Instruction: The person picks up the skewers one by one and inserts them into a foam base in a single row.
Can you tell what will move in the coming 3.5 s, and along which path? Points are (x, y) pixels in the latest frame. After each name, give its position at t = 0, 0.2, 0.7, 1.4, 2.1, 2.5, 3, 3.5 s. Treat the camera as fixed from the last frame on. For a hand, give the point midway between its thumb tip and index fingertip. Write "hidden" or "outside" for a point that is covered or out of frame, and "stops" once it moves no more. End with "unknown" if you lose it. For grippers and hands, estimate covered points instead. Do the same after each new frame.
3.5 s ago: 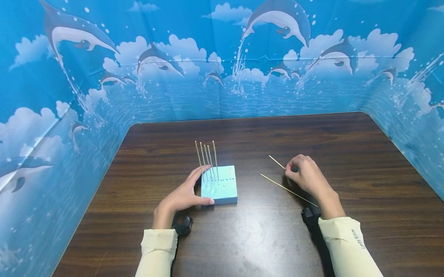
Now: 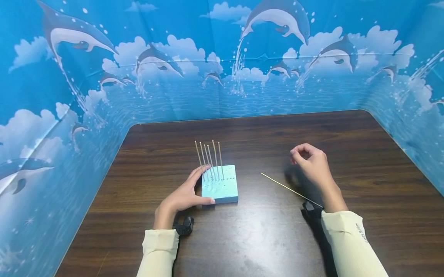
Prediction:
thin wooden skewer: (293, 191) (293, 191) (293, 191) (294, 191) (291, 178) (267, 155) (232, 151) (228, 155)
right hand: (287, 152) (291, 157) (290, 169) (286, 187) (287, 179) (265, 158) (230, 156) (226, 160)

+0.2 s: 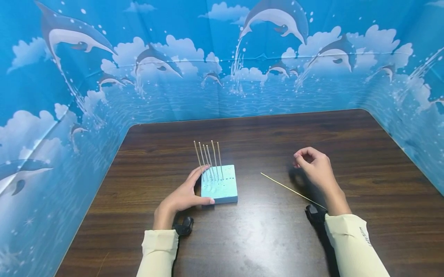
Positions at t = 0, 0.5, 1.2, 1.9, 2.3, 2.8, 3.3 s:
thin wooden skewer: (293, 191) (293, 191) (293, 191) (290, 177) (266, 154) (231, 151) (227, 155)
right hand: (290, 157) (290, 169) (285, 187) (286, 179) (264, 158) (229, 156) (225, 160)

